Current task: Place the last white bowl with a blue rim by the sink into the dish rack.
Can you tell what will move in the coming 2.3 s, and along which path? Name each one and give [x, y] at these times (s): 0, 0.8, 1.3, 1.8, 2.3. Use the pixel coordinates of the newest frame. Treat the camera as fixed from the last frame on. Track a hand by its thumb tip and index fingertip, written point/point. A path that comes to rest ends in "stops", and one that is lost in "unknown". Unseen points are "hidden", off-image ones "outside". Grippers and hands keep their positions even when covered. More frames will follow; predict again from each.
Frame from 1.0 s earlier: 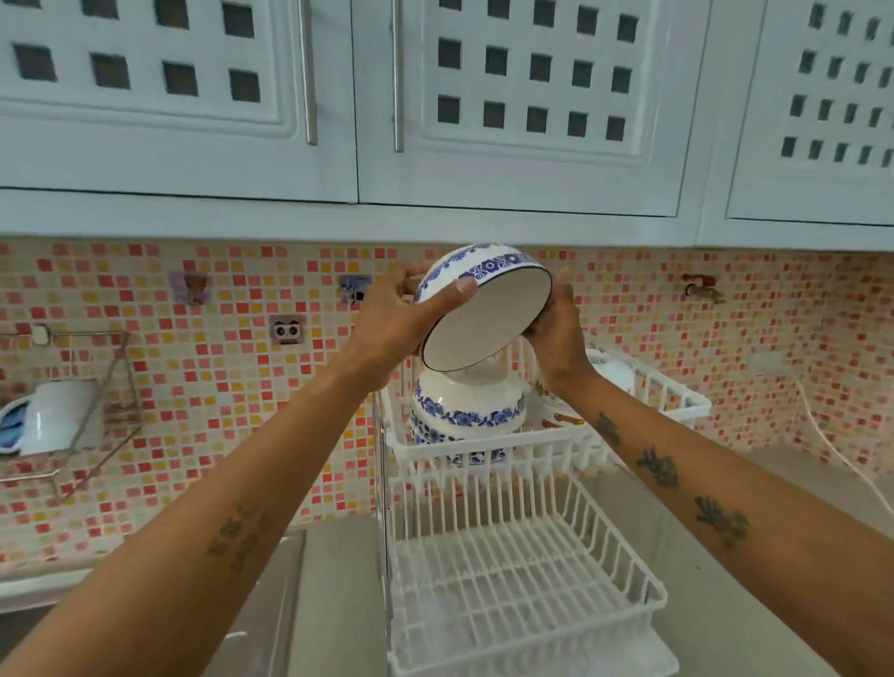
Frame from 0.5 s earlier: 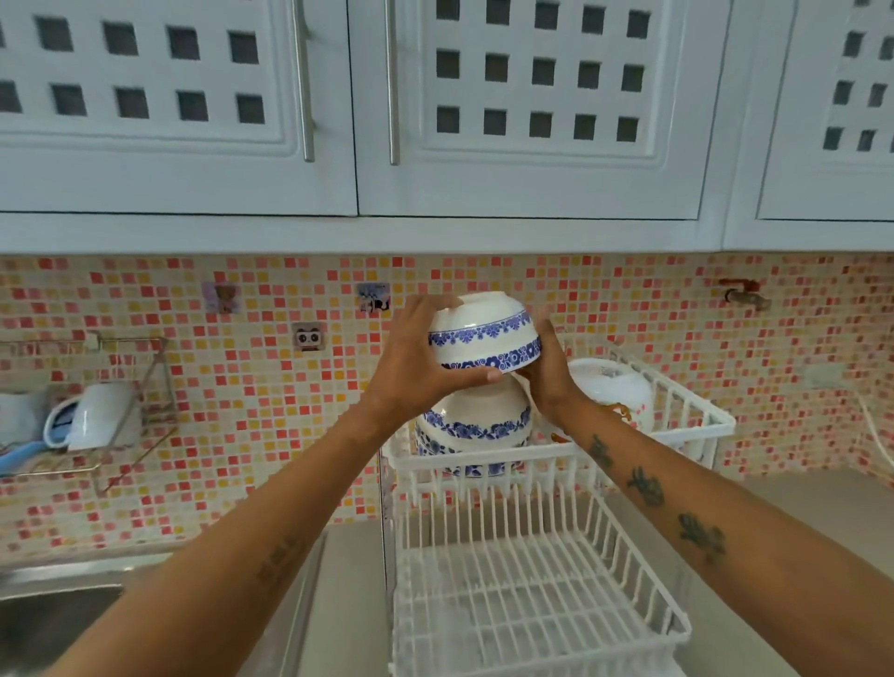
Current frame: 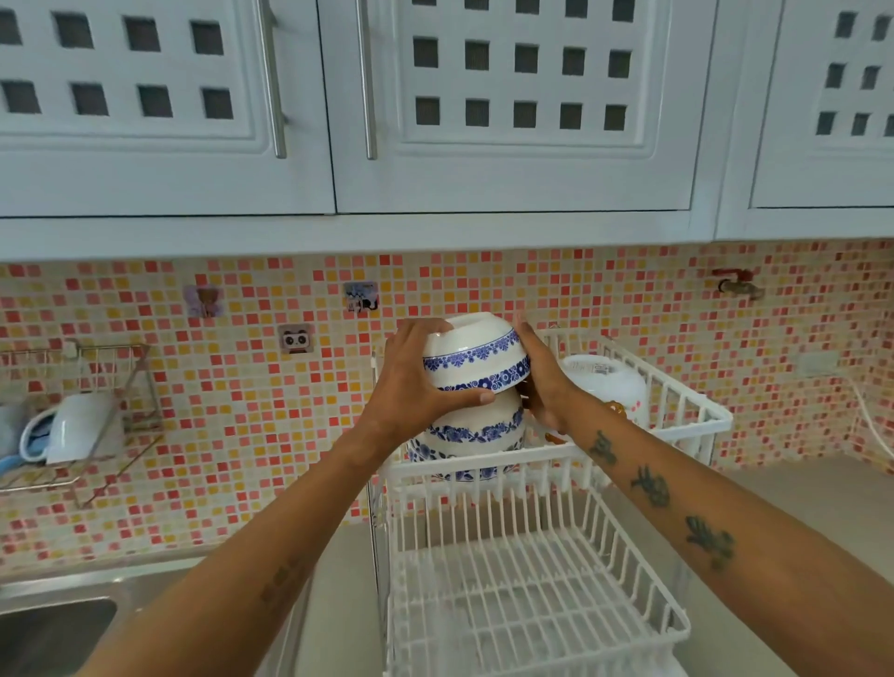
white bowl with blue patterned rim: [475, 356] [479, 392] [468, 394] [468, 395] [481, 405]
left hand: [492, 395]/[454, 329] [489, 439]/[461, 362] [437, 341]/[420, 365] [435, 351]/[422, 368] [456, 350]/[420, 365]
right hand: [517, 321]/[483, 343] [487, 350]/[473, 368] [492, 348]/[481, 364] [484, 354]/[474, 377] [508, 358]/[515, 369]

